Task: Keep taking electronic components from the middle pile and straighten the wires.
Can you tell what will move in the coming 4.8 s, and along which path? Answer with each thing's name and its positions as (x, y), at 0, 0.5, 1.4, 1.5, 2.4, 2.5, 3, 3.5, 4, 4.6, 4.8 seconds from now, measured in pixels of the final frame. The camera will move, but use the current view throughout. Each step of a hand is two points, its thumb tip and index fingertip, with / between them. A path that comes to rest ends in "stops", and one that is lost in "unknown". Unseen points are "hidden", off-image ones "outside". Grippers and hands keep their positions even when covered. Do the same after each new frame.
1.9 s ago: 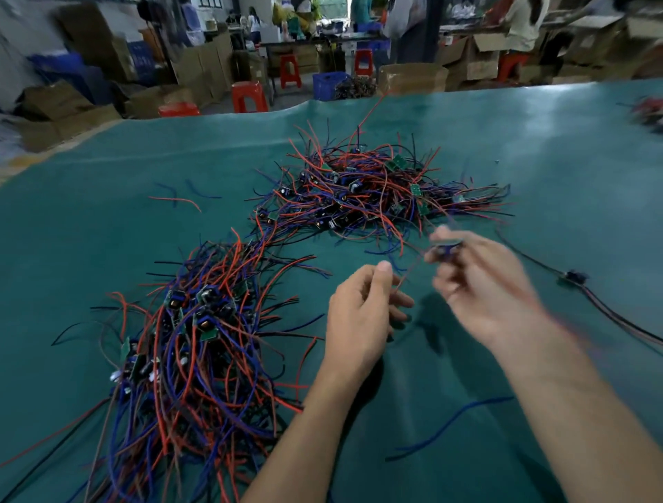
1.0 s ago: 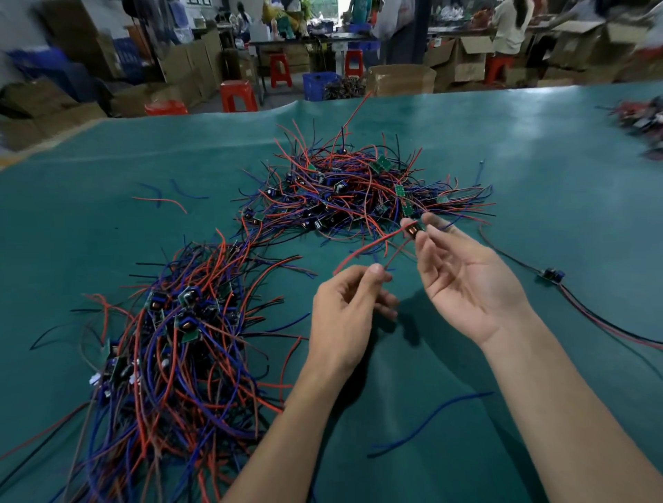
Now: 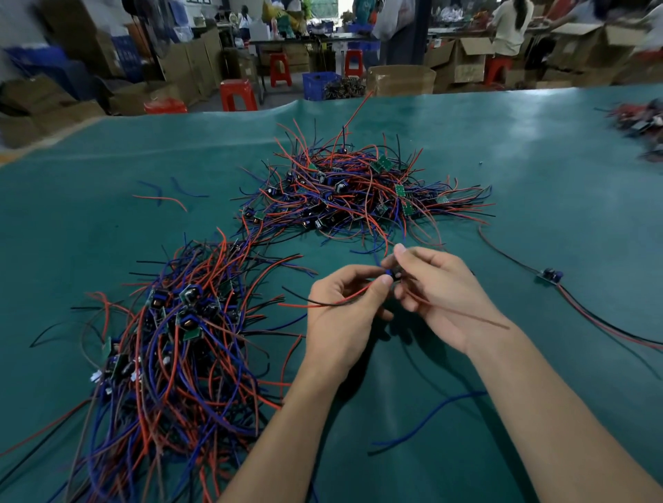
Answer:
small circuit board with wires: (392, 275) (381, 266) (408, 284) (413, 287) (502, 102) (359, 67) hidden hidden hidden hidden hidden
small circuit board with wires: hidden hidden hidden hidden hidden hidden hidden (364, 184) (418, 168) (378, 278) (381, 268)
left hand: (385, 279)/(387, 276) (374, 278)/(375, 270) (394, 293)/(404, 303) (396, 295)/(406, 306) (395, 287)/(398, 305) (390, 290)/(397, 308) (388, 278)/(393, 292) (386, 282)/(394, 293) (384, 280)/(390, 287) (362, 252)/(387, 286) (374, 270)/(385, 291)
right hand: (393, 250)/(387, 267) (389, 259)/(379, 254) (453, 229)/(454, 236) (485, 220)/(484, 227) (492, 93)/(475, 98) (338, 74)/(329, 93) (342, 194)/(330, 181) (353, 183)/(358, 189) (423, 158)/(421, 151) (370, 263)/(377, 263) (374, 264)/(374, 254)

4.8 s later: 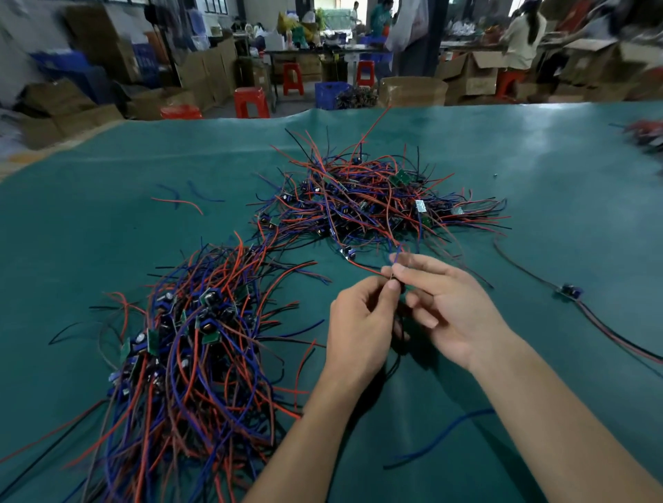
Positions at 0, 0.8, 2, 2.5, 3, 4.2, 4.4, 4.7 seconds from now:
small circuit board with wires: (398, 278) (412, 281) (509, 194) (208, 298) hidden hidden hidden hidden
small circuit board with wires: (348, 253) (348, 253) (348, 253) (348, 253) (356, 250) (414, 288) (419, 287) (422, 290)
left hand: (391, 280)/(401, 302) (393, 292)/(411, 301) (404, 292)/(413, 311) (389, 302)/(402, 315) (387, 299)/(406, 299) (400, 291)/(410, 305) (403, 294)/(411, 310) (403, 295)/(412, 309)
right hand: (392, 273)/(391, 264) (415, 258)/(417, 265) (498, 200)/(504, 191) unknown

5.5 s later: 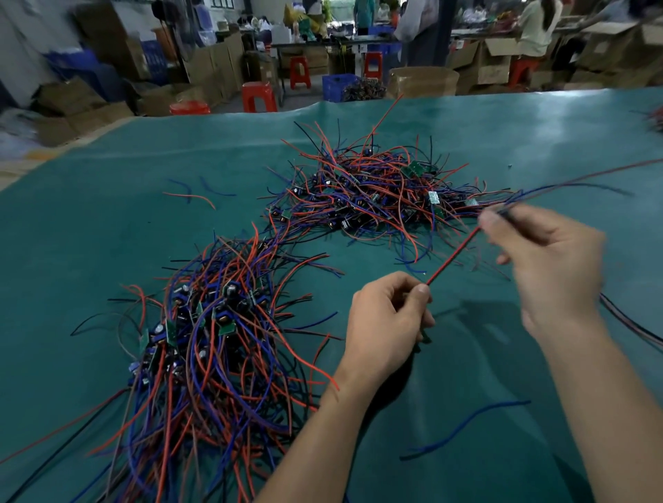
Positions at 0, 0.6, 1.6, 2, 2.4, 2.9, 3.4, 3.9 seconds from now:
small circuit board with wires: (499, 213) (229, 291) hidden hidden hidden hidden hidden hidden
small circuit board with wires: hidden hidden (340, 221) (342, 221) (381, 220) (416, 278) (419, 273) (437, 281)
left hand: (420, 289)/(427, 306) (408, 300)/(412, 306) (406, 298)/(416, 305) (405, 300)/(416, 305) (404, 293)/(417, 292) (378, 252)/(417, 288) (407, 277)/(424, 293) (425, 287)/(433, 311)
right hand: (487, 214)/(489, 212) (231, 235)/(265, 253) (352, 229)/(345, 224) (350, 227)/(349, 220) (369, 220)/(375, 218) (422, 267)/(408, 242) (423, 260)/(423, 245) (499, 220)/(514, 225)

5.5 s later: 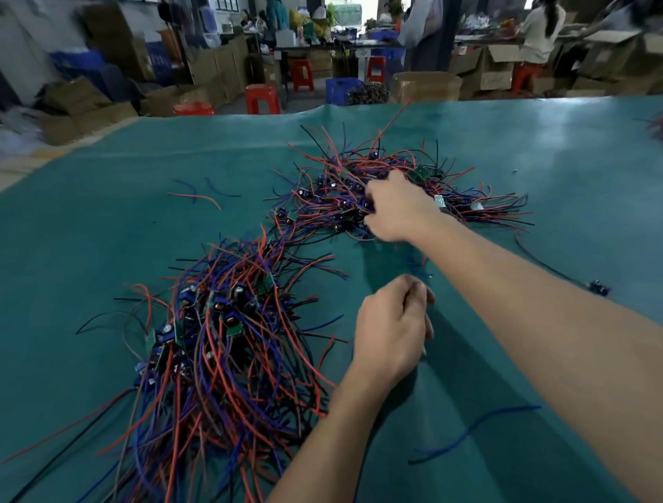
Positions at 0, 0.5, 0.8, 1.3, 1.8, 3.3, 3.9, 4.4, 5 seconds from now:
small circuit board with wires: hidden (389, 218) (408, 237) (413, 297) (431, 282) (453, 247) (221, 300) hidden hidden
small circuit board with wires: hidden hidden hidden hidden hidden hidden hidden (422, 232) (431, 273)
left hand: (416, 284)/(428, 307) (417, 284)/(428, 304) (418, 284)/(427, 302) (414, 277)/(419, 300) (418, 299)/(433, 303) (427, 287)/(435, 308) (416, 295)/(427, 310) (420, 287)/(427, 300) (425, 268)/(438, 298)
right hand: (271, 166)/(275, 147) (406, 236)/(415, 235) (424, 260)/(424, 259) (408, 323)/(421, 332) (435, 270)/(432, 274) (441, 258)/(447, 254) (274, 241)/(313, 247) (420, 248)/(419, 238) (430, 269)/(422, 246)

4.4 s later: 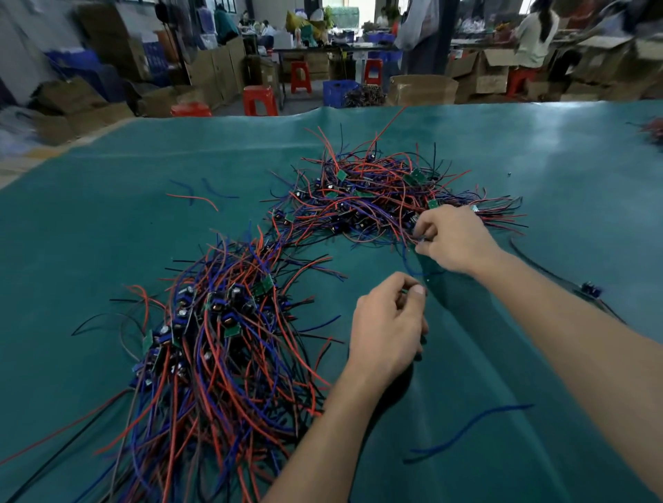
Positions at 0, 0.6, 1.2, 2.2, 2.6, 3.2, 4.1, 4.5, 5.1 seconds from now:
small circuit board with wires: (418, 233) (427, 274) (442, 286) (491, 126) hidden hidden hidden hidden hidden
small circuit board with wires: hidden hidden hidden hidden hidden (417, 224) (523, 234) (439, 269) (428, 279)
left hand: (416, 288)/(423, 301) (421, 270)/(434, 299) (420, 294)/(434, 311) (422, 289)/(434, 308) (414, 298)/(424, 318) (420, 291)/(431, 306) (394, 268)/(408, 270) (436, 286)/(446, 304) (421, 294)/(432, 312)
right hand: (417, 250)/(415, 240) (426, 270)/(418, 247) (473, 239)/(480, 242) (485, 126)/(482, 125) (321, 228)/(327, 219) (425, 225)/(413, 222) (536, 234)/(495, 212) (436, 277)/(440, 250) (439, 274)/(436, 270)

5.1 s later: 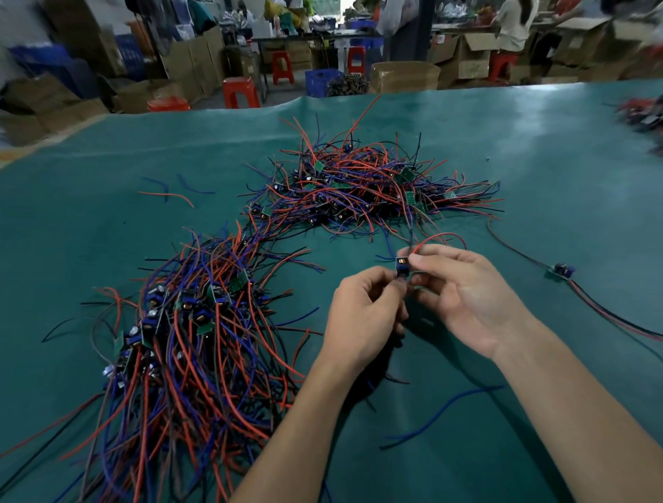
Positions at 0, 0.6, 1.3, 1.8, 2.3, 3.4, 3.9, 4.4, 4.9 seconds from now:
small circuit board with wires: (403, 267) (422, 276) (408, 252) (335, 80) (219, 286) stops
small circuit board with wires: hidden hidden hidden hidden hidden (373, 254) (401, 293) (382, 283) (404, 259)
left hand: (397, 282)/(407, 299) (412, 288)/(416, 307) (397, 278)/(406, 294) (390, 290)/(403, 302) (393, 277)/(400, 292) (368, 261)/(378, 276) (401, 290)/(402, 295) (362, 287)/(373, 279) (384, 253)/(398, 272)
right hand: (412, 261)/(409, 258) (493, 221)/(494, 223) (397, 260)/(399, 258) (301, 106)/(300, 119) (357, 216)/(346, 193) (426, 348)/(427, 349) (401, 277)/(394, 264) (379, 291)/(377, 282) (407, 272)/(391, 246)

